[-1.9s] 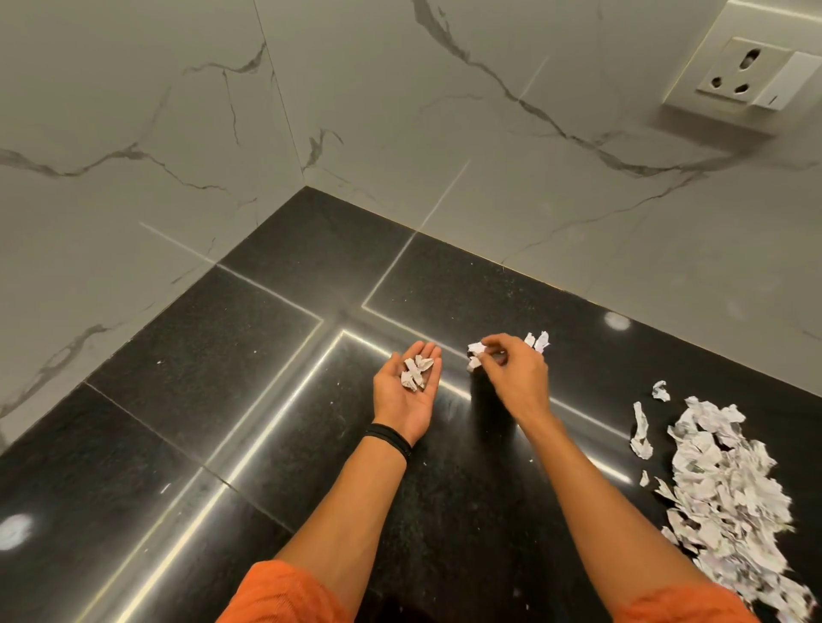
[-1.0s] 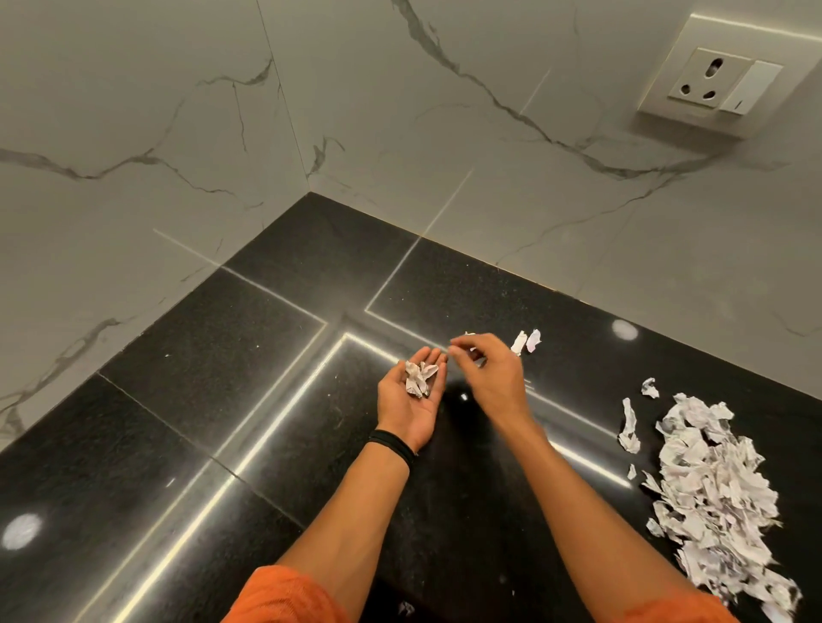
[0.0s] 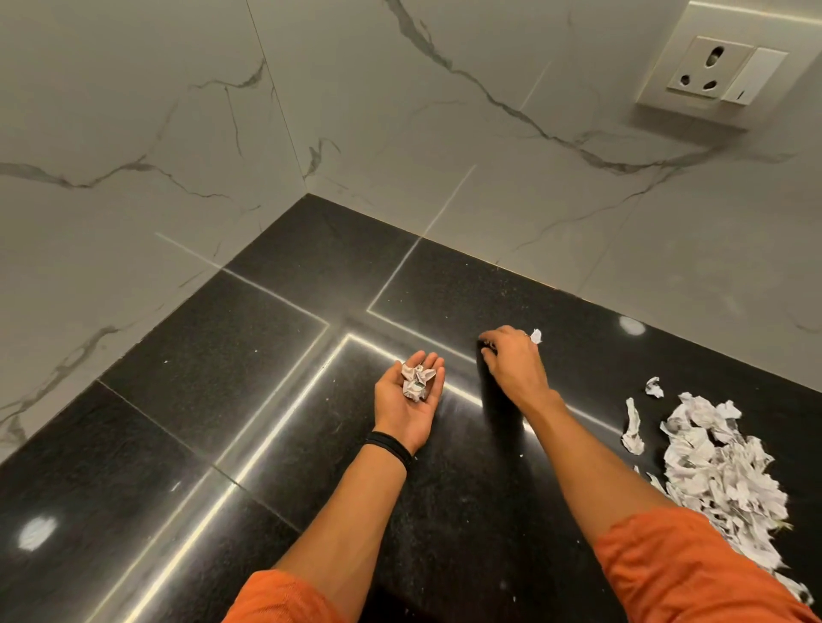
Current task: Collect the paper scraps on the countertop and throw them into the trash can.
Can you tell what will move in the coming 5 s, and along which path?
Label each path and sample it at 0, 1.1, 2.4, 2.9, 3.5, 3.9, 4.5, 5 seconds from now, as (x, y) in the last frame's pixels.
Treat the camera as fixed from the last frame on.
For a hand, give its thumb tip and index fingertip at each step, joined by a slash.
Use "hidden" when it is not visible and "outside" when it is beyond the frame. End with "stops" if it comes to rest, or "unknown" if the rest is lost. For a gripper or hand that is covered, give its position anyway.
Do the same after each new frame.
small bunch of white paper scraps: (416, 380) (439, 379) (432, 391) (413, 492) outside outside outside outside
left hand: (405, 365)/(429, 358) (426, 361)/(451, 355) (414, 369)/(439, 361) (400, 472)/(420, 459) outside outside outside outside
right hand: (489, 348)/(483, 340) (510, 356)/(507, 351) (454, 361)/(441, 361) (439, 458)/(422, 442) outside outside outside outside

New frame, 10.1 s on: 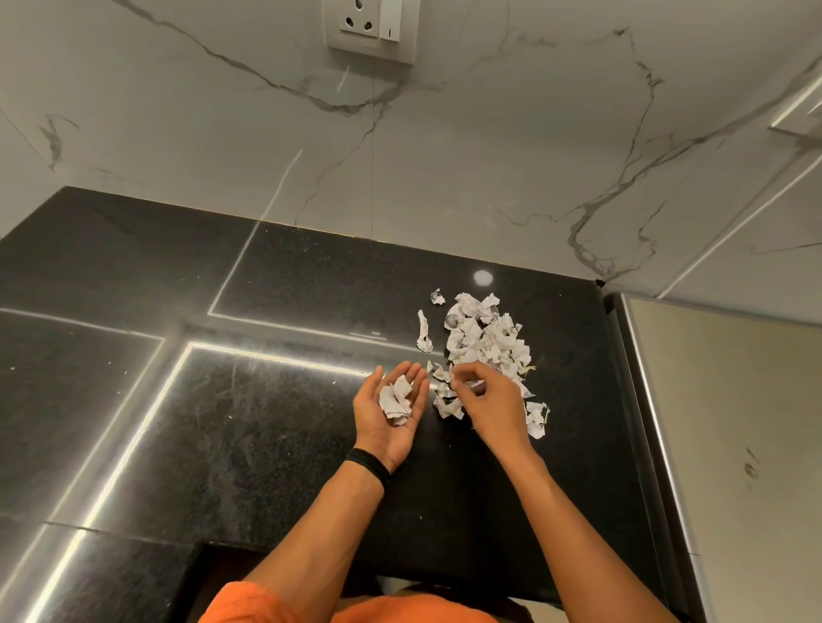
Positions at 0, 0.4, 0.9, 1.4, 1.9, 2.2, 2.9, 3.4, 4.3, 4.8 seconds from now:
large bunch of white paper scraps: (396, 399) (392, 401) (406, 396) (394, 396) (405, 394) (399, 392) (401, 382) (396, 377) (389, 353) (392, 336)
left hand: (388, 369)/(413, 370) (382, 370)/(407, 369) (393, 366)/(417, 365) (380, 367)/(402, 363) (391, 366)/(413, 364) (387, 364)/(408, 360) (387, 352)/(409, 351) (380, 347)/(403, 346) (374, 322)/(394, 321) (376, 303)/(395, 301)
right hand: (453, 380)/(452, 369) (450, 403)/(451, 389) (457, 380)/(453, 369) (436, 403)/(433, 400) (426, 380)/(426, 374) (441, 399)/(439, 387) (433, 349)/(427, 344) (417, 347)/(418, 342) (401, 329)/(400, 321) (420, 267)/(421, 281)

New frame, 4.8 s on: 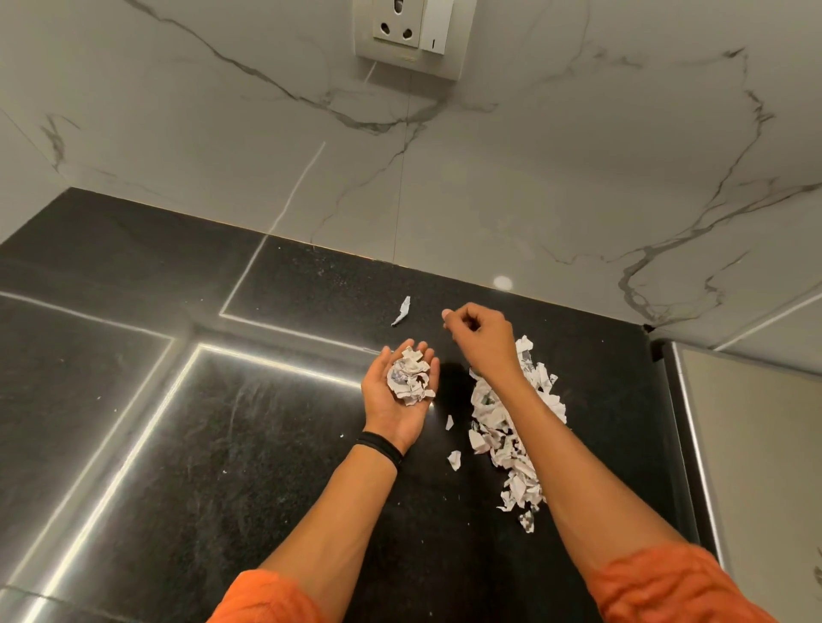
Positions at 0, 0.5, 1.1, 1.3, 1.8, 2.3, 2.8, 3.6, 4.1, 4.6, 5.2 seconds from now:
large bunch of white paper scraps: (410, 376) (408, 377) (385, 373) (383, 378) (396, 393) (407, 409) (406, 424) (458, 445) (473, 429) (464, 419) (460, 415)
left hand: (395, 349)/(416, 344) (393, 348)/(415, 346) (369, 347)/(392, 344) (366, 351)/(389, 347) (382, 369)/(403, 360) (390, 384)/(418, 376) (389, 398)/(416, 390) (445, 414)/(470, 410) (470, 398)/(496, 397) (454, 383)/(477, 379) (450, 380)/(479, 379)
right hand: (447, 311)/(448, 328) (433, 335)/(434, 319) (396, 321)/(391, 311) (409, 321)/(405, 317) (447, 413)/(444, 405) (418, 408)/(414, 398) (452, 473)/(439, 467) (538, 425)/(541, 412) (469, 439)/(476, 423) (527, 407)/(535, 380) (500, 369)/(500, 361)

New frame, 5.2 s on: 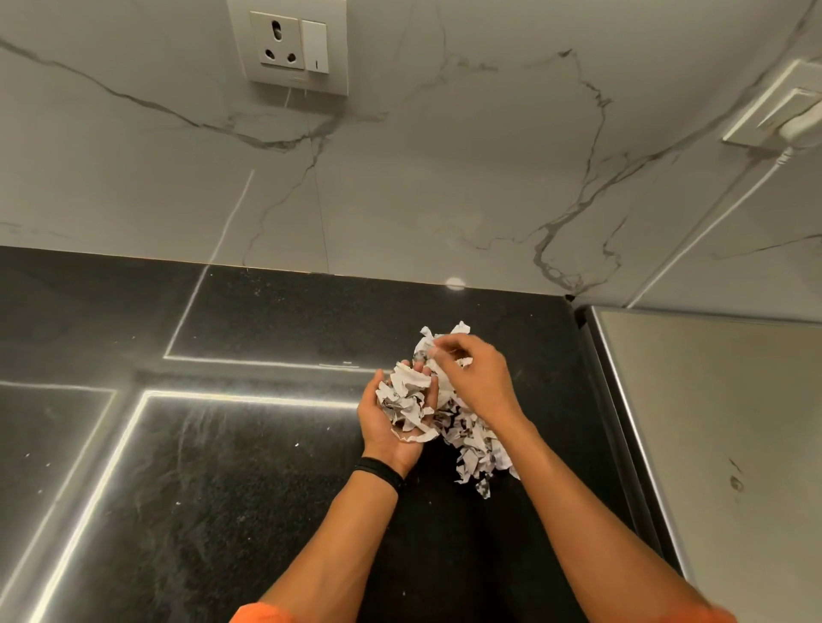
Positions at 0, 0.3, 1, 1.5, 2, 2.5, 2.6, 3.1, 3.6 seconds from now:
large bunch of white paper scraps: (406, 402) (381, 399) (404, 389) (397, 385) (381, 392) (389, 392) (390, 391) (405, 389) (404, 396)
left hand: (391, 371)/(418, 365) (364, 368)/(389, 361) (386, 358)/(419, 351) (378, 360)/(411, 352) (364, 366)/(393, 361) (369, 366)/(398, 362) (371, 366)/(398, 361) (390, 367)/(416, 359) (385, 374)/(409, 362)
right hand: (432, 351)/(431, 344) (416, 364)/(405, 342) (408, 355)/(407, 334) (447, 336)/(438, 325) (442, 394)/(439, 385) (446, 408)/(438, 387) (450, 391)/(445, 375) (413, 359)/(409, 342) (420, 380)/(414, 358)

